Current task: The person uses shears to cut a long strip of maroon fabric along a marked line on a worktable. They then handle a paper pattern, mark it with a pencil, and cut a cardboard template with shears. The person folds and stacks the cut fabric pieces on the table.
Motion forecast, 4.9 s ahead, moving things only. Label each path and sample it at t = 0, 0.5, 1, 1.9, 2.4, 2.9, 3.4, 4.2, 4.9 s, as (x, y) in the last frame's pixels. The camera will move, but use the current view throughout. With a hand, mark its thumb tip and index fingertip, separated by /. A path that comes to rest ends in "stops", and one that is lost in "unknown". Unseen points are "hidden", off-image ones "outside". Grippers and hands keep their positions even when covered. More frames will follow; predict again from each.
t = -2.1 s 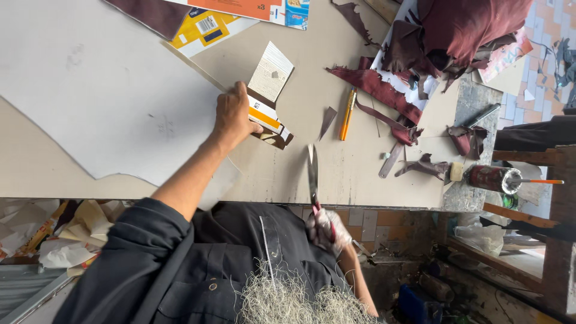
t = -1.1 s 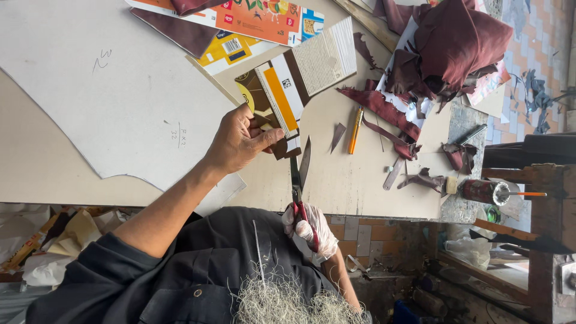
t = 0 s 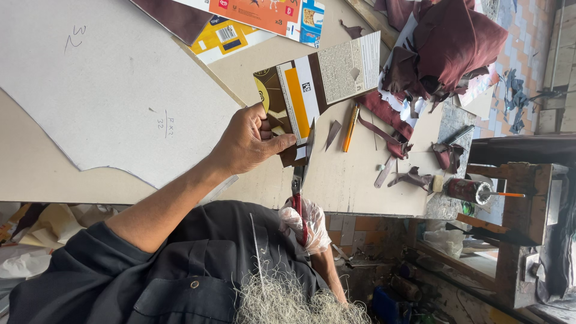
printed cardboard template: (308, 90) (320, 116) (320, 115) (322, 134) (329, 136) (336, 141) (337, 137) (200, 113) (62, 143)
red-handled shears: (297, 184) (304, 195) (306, 201) (311, 216) (311, 208) (311, 202) (311, 195) (367, 153) (367, 153)
large white paper pattern: (90, 76) (90, 76) (90, 76) (90, 76) (90, 76) (90, 76) (90, 76) (90, 76) (63, 54)
thin curved cardboard sliver: hidden (332, 152) (332, 152) (344, 163) (357, 157) (365, 152) (368, 154) (297, 128) (297, 128)
left hand: (292, 141)/(288, 125) (297, 140)/(297, 126) (300, 142)/(299, 133) (312, 156)/(307, 136) (320, 160)/(317, 142) (328, 163)/(323, 149) (331, 159)/(328, 142) (191, 133)/(198, 128) (67, 159)/(71, 152)
right hand: (284, 209)/(284, 215) (300, 223)/(291, 215) (294, 211)/(291, 217) (301, 219)/(298, 209) (303, 211)/(299, 213) (301, 207)/(292, 215) (301, 204)/(291, 205) (273, 151)/(268, 150) (211, 129)/(222, 119)

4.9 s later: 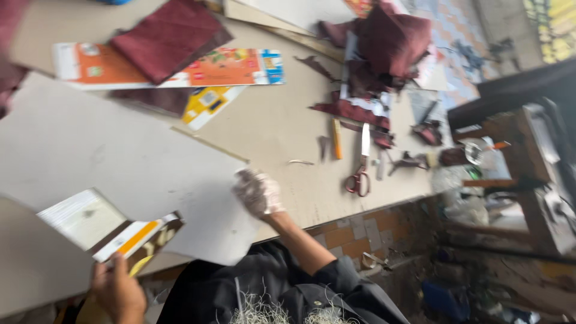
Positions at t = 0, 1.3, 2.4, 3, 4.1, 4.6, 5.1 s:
printed cardboard template: (108, 238) (236, 160) (229, 152) (234, 148) (230, 152) (239, 147) (252, 138)
large white paper pattern: (126, 167) (319, 31) (288, 35) stops
bunch of maroon fabric scraps: (337, 32) (337, 32) (337, 32) (462, 18) (442, 38) (451, 39) (371, 115)
left hand: (117, 251)/(117, 244) (214, 187)/(206, 191) (203, 184)/(193, 195) (205, 182)/(195, 178) (204, 186)/(193, 188) (212, 176)/(205, 184) (224, 160)/(228, 155)
right hand: (233, 183)/(238, 171) (354, 65)/(347, 71) (403, 49)/(433, 28) (380, 94)/(401, 64) (413, 67)/(416, 66) (444, 58)/(440, 65) (331, 181)/(329, 161)

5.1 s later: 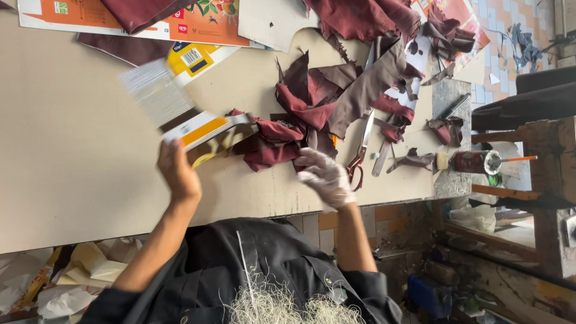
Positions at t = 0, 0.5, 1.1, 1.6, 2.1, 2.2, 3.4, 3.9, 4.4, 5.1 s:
printed cardboard template: (180, 117) (243, 49) stops
narrow ragged maroon scrap: (265, 131) (243, 135) (198, 150) (154, 171) (14, 232) outside hidden hidden hidden hidden
wide ragged maroon fabric piece: hidden (256, 161) (256, 161) (255, 149) (260, 142) (213, 163) (199, 168) (185, 146) (186, 146) (176, 133)
left hand: (174, 138)/(183, 132) (220, 136)/(211, 131) (201, 174)/(200, 157) (114, 172)/(97, 162) (25, 211)/outside (139, 203)/(96, 138) (164, 191)/(166, 188) (139, 107)/(127, 91) (165, 181)/(156, 185) (231, 180)/(229, 141)
right hand: (301, 175)/(302, 151) (281, 127)/(281, 117) (253, 96)/(250, 101) (270, 139)/(275, 130) (264, 126)/(266, 113) (231, 167)/(225, 151) (230, 181)/(225, 168) (247, 121)/(253, 98) (223, 107)/(222, 103) (237, 164)/(235, 135)

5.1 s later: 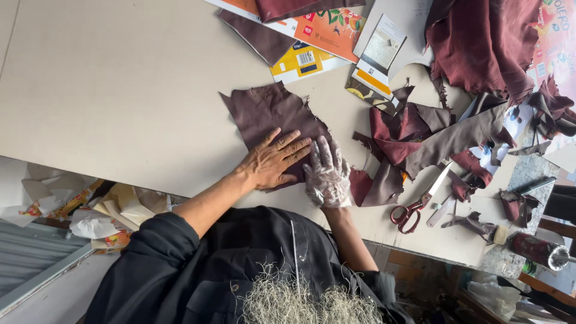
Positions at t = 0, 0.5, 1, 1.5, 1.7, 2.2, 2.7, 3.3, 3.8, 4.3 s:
wide ragged maroon fabric piece: (273, 121) (275, 134) (263, 102) stops
straight-cut maroon fabric panel: (261, 39) (257, 35) (291, 62) (295, 139) (295, 143) (282, 151) (283, 146) (287, 146) (289, 144) (296, 147)
left hand: (298, 179)/(310, 144) (249, 50)/(250, 48) (295, 46)/(292, 33) (256, 136)/(256, 132) (262, 136)/(255, 127) (256, 104)/(253, 94) (247, 123)/(239, 122) (245, 120)/(234, 113) (249, 128)/(239, 116) (259, 131)/(257, 115)
right hand: (306, 167)/(315, 140) (326, 164)/(337, 149) (330, 163)/(352, 140) (322, 150)/(335, 135) (318, 149)/(329, 133) (321, 163)/(326, 160) (321, 158)/(330, 159) (324, 159)/(340, 149) (323, 158)/(340, 151) (397, 191)/(407, 194)

